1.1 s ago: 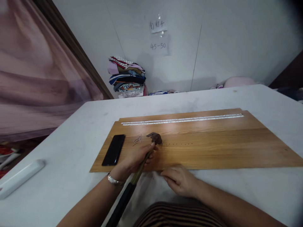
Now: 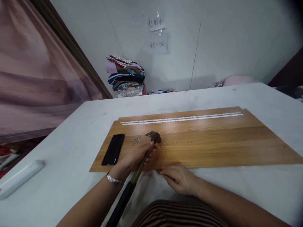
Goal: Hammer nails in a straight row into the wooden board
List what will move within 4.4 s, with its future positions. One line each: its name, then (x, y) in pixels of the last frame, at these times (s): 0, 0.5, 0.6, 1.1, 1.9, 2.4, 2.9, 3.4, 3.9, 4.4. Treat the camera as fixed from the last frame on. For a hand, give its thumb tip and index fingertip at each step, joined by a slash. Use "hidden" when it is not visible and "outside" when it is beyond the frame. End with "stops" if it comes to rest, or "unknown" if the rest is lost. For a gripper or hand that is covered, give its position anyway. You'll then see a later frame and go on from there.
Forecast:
claw hammer with yellow and black handle: (135, 177) (135, 177) (135, 176) (135, 176) (135, 175) (133, 172) (169, 138) (205, 160) (191, 168) (188, 168)
left hand: (154, 141)/(156, 148) (154, 141)/(156, 149) (154, 140)/(156, 148) (154, 141)/(156, 148) (154, 140)/(155, 147) (151, 135)/(153, 142) (162, 94)/(165, 104) (142, 130)/(141, 135) (134, 145)/(136, 147) (134, 147)/(138, 148)
right hand: (166, 177)/(160, 178) (165, 177)/(160, 178) (166, 177)/(160, 178) (165, 176)/(160, 177) (166, 176)/(160, 178) (166, 176)/(160, 176) (172, 145)/(168, 130) (190, 149)/(187, 139) (175, 157)/(173, 150) (173, 159)/(170, 153)

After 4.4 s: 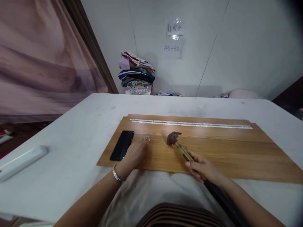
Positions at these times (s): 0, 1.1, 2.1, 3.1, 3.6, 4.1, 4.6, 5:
claw hammer with yellow and black handle: (200, 174) (218, 173) (217, 172) (215, 173) (216, 174) (216, 179) (213, 180) (210, 180)
left hand: (142, 145)/(145, 147) (153, 151)/(152, 156) (175, 143)/(175, 142) (175, 143)/(175, 146) (174, 144)/(174, 147) (174, 145)/(176, 146) (177, 155)/(176, 158) (177, 156)/(176, 159)
right hand: (185, 163)/(180, 156) (202, 160)/(201, 158) (204, 156)/(201, 153) (201, 158)/(198, 154) (201, 159)/(200, 157) (199, 163)/(197, 160) (196, 165)/(195, 163) (194, 165)/(192, 162)

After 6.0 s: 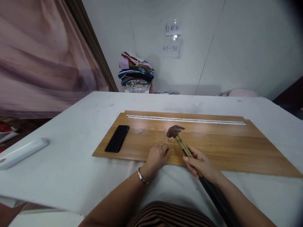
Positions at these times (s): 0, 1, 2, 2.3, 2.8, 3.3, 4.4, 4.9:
right hand: (183, 158)/(181, 154) (182, 157)/(179, 152) (181, 156)/(177, 150) (181, 156)/(178, 150) (182, 156)/(178, 150) (181, 156)/(178, 151) (181, 157)/(177, 150) (181, 157)/(176, 149)

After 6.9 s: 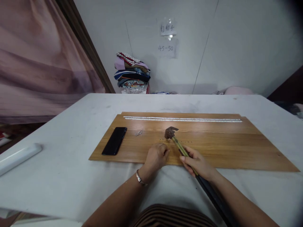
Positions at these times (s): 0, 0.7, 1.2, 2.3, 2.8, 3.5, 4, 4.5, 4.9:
left hand: (167, 150)/(166, 154) (168, 150)/(167, 154) (168, 150)/(167, 154) (155, 139)/(158, 136) (157, 130)/(157, 132) stops

